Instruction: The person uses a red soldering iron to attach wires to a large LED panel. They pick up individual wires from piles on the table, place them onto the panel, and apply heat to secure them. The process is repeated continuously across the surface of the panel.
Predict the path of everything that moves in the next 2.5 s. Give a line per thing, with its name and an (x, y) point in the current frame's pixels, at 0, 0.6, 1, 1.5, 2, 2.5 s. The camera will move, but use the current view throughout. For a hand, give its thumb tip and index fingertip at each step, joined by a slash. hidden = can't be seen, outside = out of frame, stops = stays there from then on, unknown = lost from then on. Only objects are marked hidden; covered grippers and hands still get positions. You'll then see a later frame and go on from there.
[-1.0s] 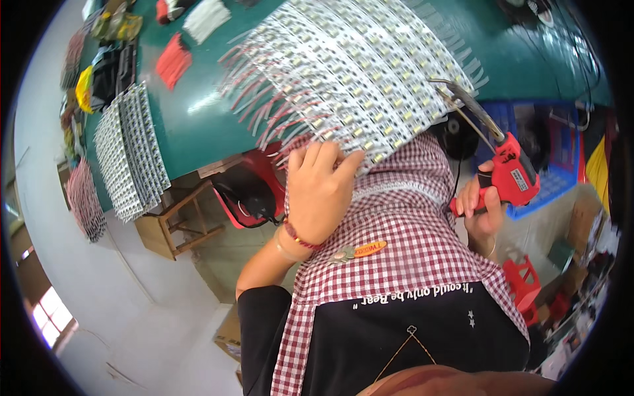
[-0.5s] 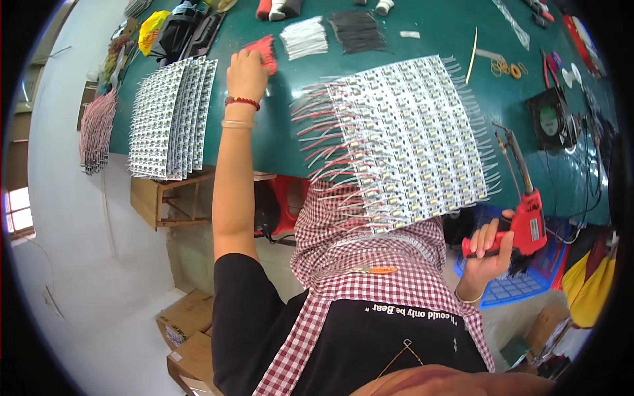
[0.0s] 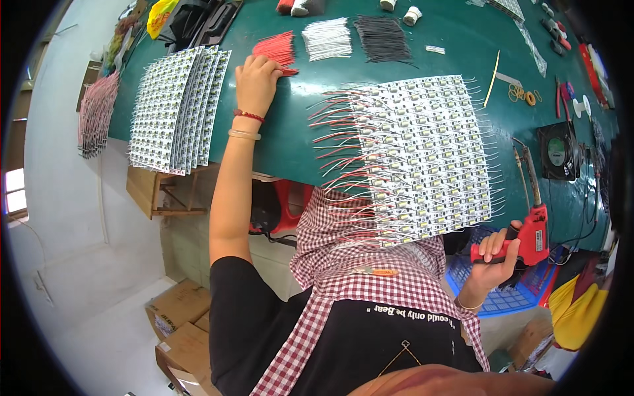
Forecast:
red soldering iron: (534, 232) (542, 234) (542, 220) (548, 202) (470, 153) (516, 153)
small bunch of red wires: (283, 71) (262, 60) (277, 92) (319, 100) (429, 187) (377, 112)
left hand: (280, 71)/(278, 69) (265, 61)/(271, 61) (272, 83)/(283, 72) (313, 105)/(324, 101) (421, 190)/(427, 186) (371, 111)/(376, 110)
right hand: (519, 241)/(516, 220) (525, 242)/(522, 219) (525, 231)/(520, 207) (521, 220)/(520, 190) (437, 189)/(445, 181) (489, 174)/(486, 154)

